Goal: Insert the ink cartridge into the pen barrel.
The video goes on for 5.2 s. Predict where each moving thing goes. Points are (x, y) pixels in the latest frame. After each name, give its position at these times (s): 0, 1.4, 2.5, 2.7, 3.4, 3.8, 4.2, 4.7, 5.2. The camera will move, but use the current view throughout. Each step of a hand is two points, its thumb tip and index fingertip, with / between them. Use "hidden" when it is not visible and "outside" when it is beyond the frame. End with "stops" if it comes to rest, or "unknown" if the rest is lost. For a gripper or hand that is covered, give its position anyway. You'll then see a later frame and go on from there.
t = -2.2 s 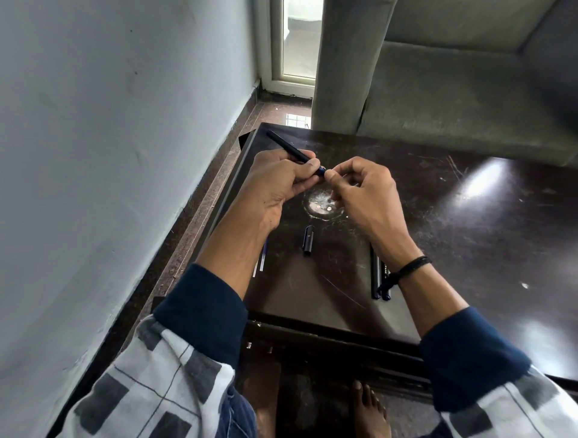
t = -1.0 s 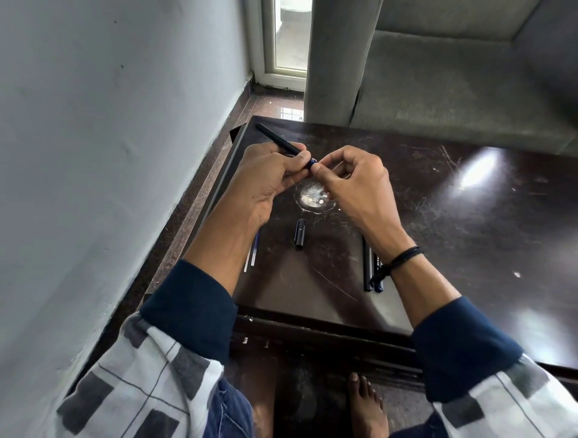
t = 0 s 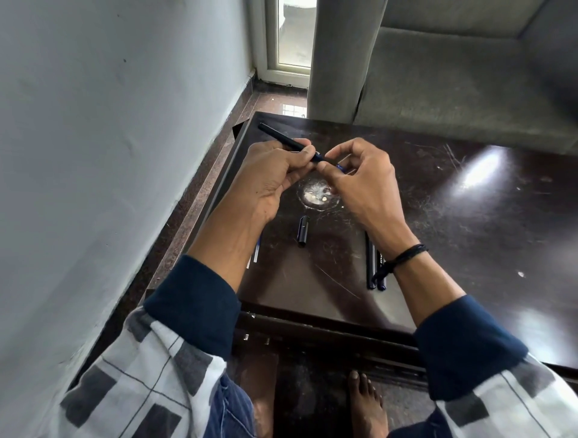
right hand: (317, 160)/(326, 160) (322, 157)/(327, 167) (321, 156)/(325, 170) (317, 155)/(324, 167) (320, 153)/(324, 170) stops

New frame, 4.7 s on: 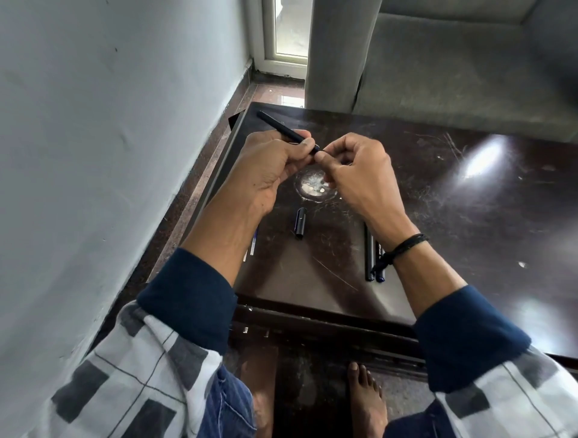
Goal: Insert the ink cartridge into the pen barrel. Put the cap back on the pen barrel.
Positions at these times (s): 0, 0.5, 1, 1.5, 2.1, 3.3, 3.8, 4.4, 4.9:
black pen with blue tip: (294, 135) (293, 135) (286, 131) (271, 128) (273, 129) (282, 135) (297, 137) (298, 146) (306, 139)
black pen cap: (300, 223) (300, 223) (300, 223) (300, 223) (306, 218) (334, 163) (334, 159) (337, 160) (341, 151)
left hand: (311, 150)/(313, 143) (309, 149)/(312, 142) (304, 142)/(303, 135) (287, 133)/(285, 128) (289, 133)/(286, 127) (295, 145)/(296, 134) (315, 134)/(316, 144) (310, 139)/(315, 148) (279, 129)/(271, 129)
right hand: (315, 152)/(322, 159) (315, 154)/(321, 161) (315, 153)/(328, 156) (309, 220)/(287, 216) (308, 219)/(297, 217) (335, 167)/(333, 166) (333, 164)/(330, 156) (335, 165)/(330, 157) (343, 157)/(350, 149)

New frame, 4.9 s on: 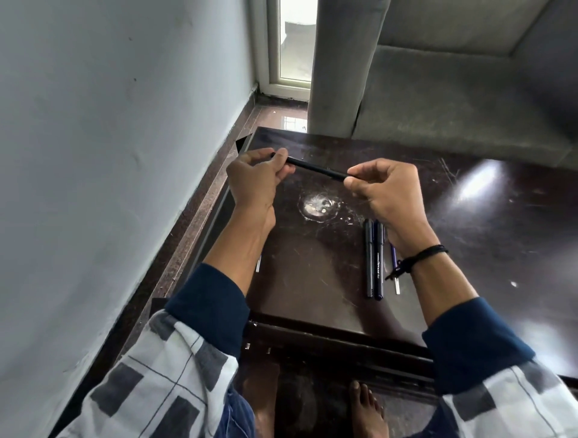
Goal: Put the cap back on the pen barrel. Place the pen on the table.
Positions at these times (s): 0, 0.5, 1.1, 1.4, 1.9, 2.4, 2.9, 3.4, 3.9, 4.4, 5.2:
black pen with blue tip: (309, 166) (318, 165) (318, 169) (323, 174) (325, 179) (327, 180) (328, 171) (328, 169) (332, 173) stops
black pen cap: (341, 177) (352, 170) (348, 176) (350, 180) (346, 182) (351, 183) (352, 174) (350, 176) (354, 179) stops
black pen with blue tip: (369, 260) (369, 260) (369, 260) (369, 260) (369, 260) (369, 260) (369, 260) (369, 260) (369, 260) (362, 270) (336, 213)
black pen cap: (368, 231) (368, 231) (368, 231) (368, 231) (368, 231) (368, 231) (368, 231) (368, 231) (368, 231) (352, 220) (324, 202)
left hand: (285, 156)/(277, 156) (288, 170)/(285, 157) (288, 164)/(287, 161) (298, 177)/(301, 174) (297, 177)/(294, 177) (298, 183)/(302, 171) (301, 174)/(304, 168) (297, 166)/(298, 152) (326, 201)/(328, 196) (341, 201)/(342, 197) (336, 204)/(340, 201)
right hand: (343, 182)/(349, 175) (361, 170)/(364, 163) (345, 179)/(351, 169) (342, 194)/(349, 174) (344, 198)/(347, 181) (347, 195)/(360, 179) (360, 176)/(356, 170) (358, 180)/(358, 166) (369, 227)/(368, 225) (362, 239)/(352, 234) (335, 218)/(335, 211)

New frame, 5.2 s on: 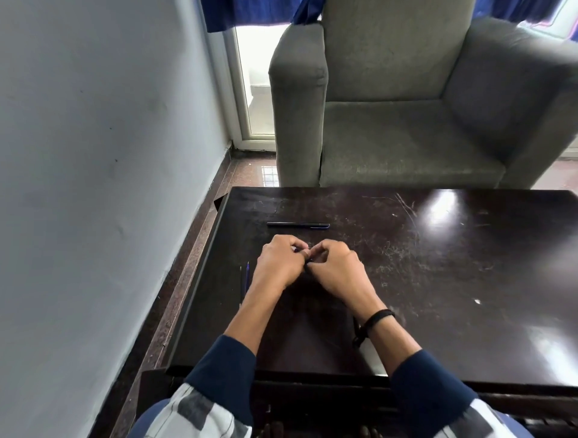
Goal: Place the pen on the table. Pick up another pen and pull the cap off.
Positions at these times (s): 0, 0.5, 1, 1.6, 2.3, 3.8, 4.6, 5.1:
black pen with blue tip: (308, 260) (301, 246) (303, 243) (305, 251) (333, 251) (305, 229) (284, 225) (285, 224)
black pen cap: (297, 250) (289, 235) (286, 228) (287, 229) (304, 254) (304, 283) stops
left hand: (307, 251)/(310, 247) (296, 236)/(302, 240) (292, 228)/(299, 231) (295, 228)/(299, 229) (310, 260)/(303, 251) (295, 223)/(283, 213) (285, 219)/(285, 219) (292, 221)/(292, 221)
right hand: (307, 264)/(307, 258) (303, 251)/(295, 243) (300, 243)/(292, 233) (294, 247)/(292, 237) (329, 225)/(324, 224) (316, 230)/(315, 227) (312, 225)/(305, 241) (305, 233)/(305, 248)

